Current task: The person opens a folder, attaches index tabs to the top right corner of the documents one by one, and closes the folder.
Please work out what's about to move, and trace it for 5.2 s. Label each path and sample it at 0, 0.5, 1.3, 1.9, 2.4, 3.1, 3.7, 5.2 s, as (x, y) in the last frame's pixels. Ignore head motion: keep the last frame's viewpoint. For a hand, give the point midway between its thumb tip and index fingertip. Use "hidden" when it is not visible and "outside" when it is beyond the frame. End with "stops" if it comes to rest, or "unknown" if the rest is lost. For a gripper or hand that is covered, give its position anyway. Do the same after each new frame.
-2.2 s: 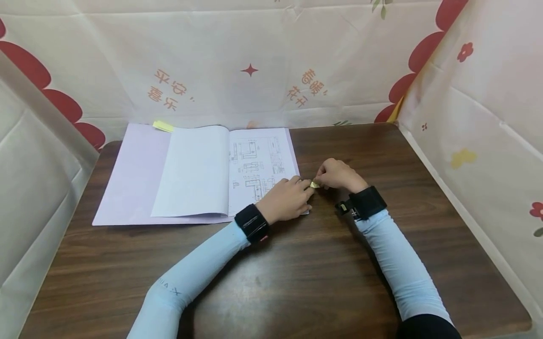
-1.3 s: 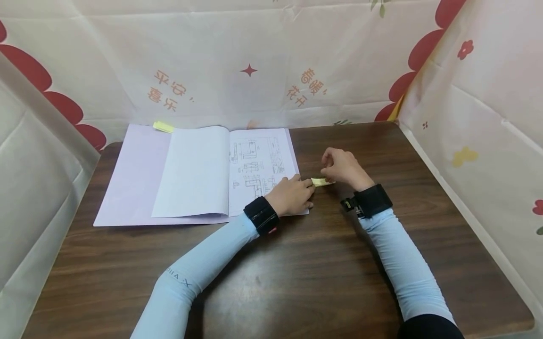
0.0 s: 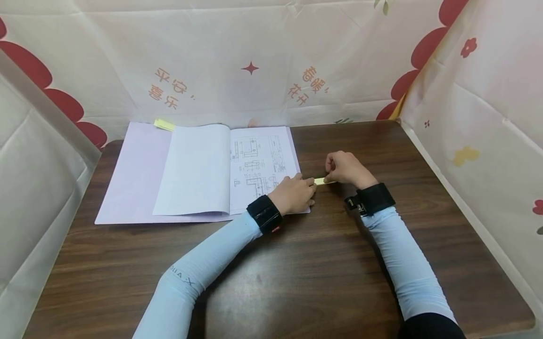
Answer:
yellow index tab: (322, 181) (326, 179) (357, 157) (343, 163) (301, 144) (283, 131) (281, 131) (289, 130)
left hand: (323, 197) (322, 196) (325, 195) (311, 191) (285, 199) stops
right hand: (335, 176) (341, 176) (366, 159) (351, 161) (310, 142) (291, 128) (289, 129) (304, 148)

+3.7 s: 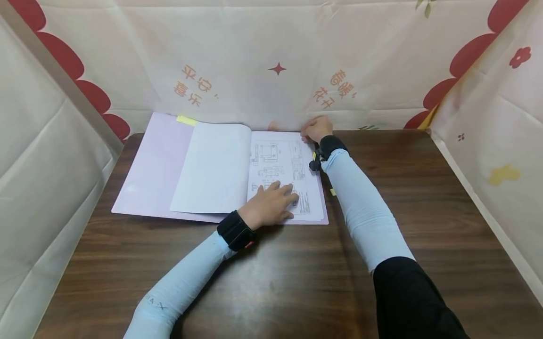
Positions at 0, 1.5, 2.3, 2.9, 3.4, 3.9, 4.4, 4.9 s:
yellow index tab: (304, 135) (313, 134) (313, 134) (313, 134) (317, 125) (221, 82) (191, 120) (193, 125)
white page with technical drawing: (281, 172) (281, 172) (284, 175) (283, 173) (283, 166) (227, 156) (218, 172) (218, 169)
left hand: (305, 207) (305, 209) (305, 207) (302, 198) (288, 190) (214, 197) (203, 212) (244, 205)
right hand: (311, 132) (327, 153) (319, 199) (328, 176) (311, 201) stops

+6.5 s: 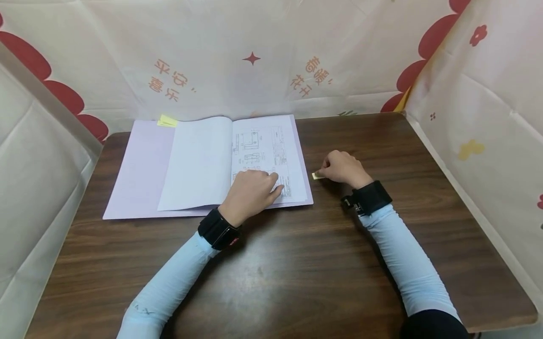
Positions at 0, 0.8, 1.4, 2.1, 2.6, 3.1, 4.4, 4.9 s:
yellow index tab: (316, 175) (322, 176) (327, 174) (326, 174) (336, 171) (344, 166) (310, 141) (294, 128)
left hand: (285, 187) (331, 191) (331, 191) (330, 193) (330, 196) (333, 196) (285, 189) (284, 191)
right hand: (330, 175) (332, 173) (337, 165) (344, 169) (356, 166) (352, 165) (317, 140) (301, 128)

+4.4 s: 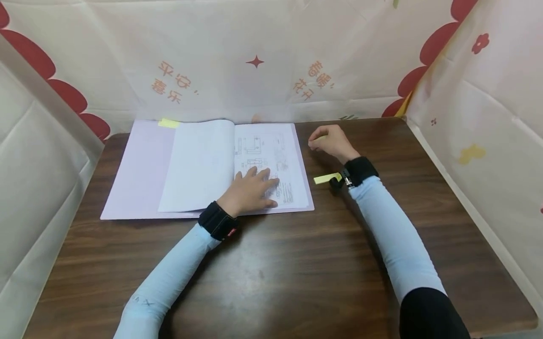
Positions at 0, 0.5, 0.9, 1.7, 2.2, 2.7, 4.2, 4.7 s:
yellow index tab: (311, 144) (296, 131) (289, 127) (286, 126) (287, 127) (289, 128) (296, 126) (296, 126)
right hand: (319, 143) (303, 130) (296, 126) (294, 125) (296, 125) (306, 122) (303, 189) (306, 174)

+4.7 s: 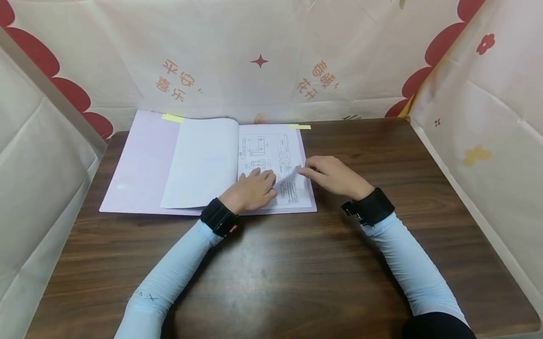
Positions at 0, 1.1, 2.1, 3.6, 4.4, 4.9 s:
yellow index tab: (300, 126) (173, 116) (175, 123) stops
white page with technical drawing: (271, 163) (204, 164) stops
left hand: (283, 187) (196, 203) (283, 202) (328, 198) (336, 198) (336, 200)
right hand: (309, 174) (302, 190) (305, 182) (337, 176) (341, 169) (344, 174)

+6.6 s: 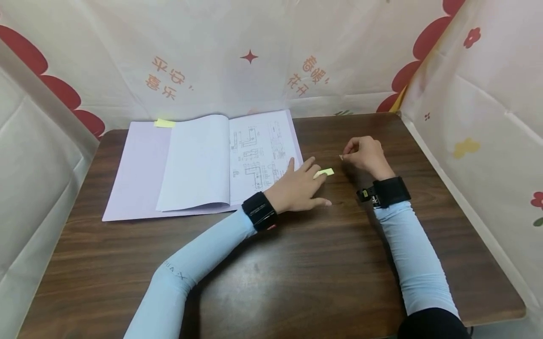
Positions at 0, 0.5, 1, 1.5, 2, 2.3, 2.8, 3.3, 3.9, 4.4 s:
yellow index tab: (343, 156) (331, 148) (296, 127) (285, 123) (282, 124) (284, 124) (284, 124) (284, 123) (287, 124) (291, 122)
left hand: (335, 187) (287, 187) (281, 197) stops
right hand: (353, 155) (334, 148) (304, 128) (292, 122) (288, 122) (290, 122) (295, 122) (298, 121) (305, 118) (304, 139)

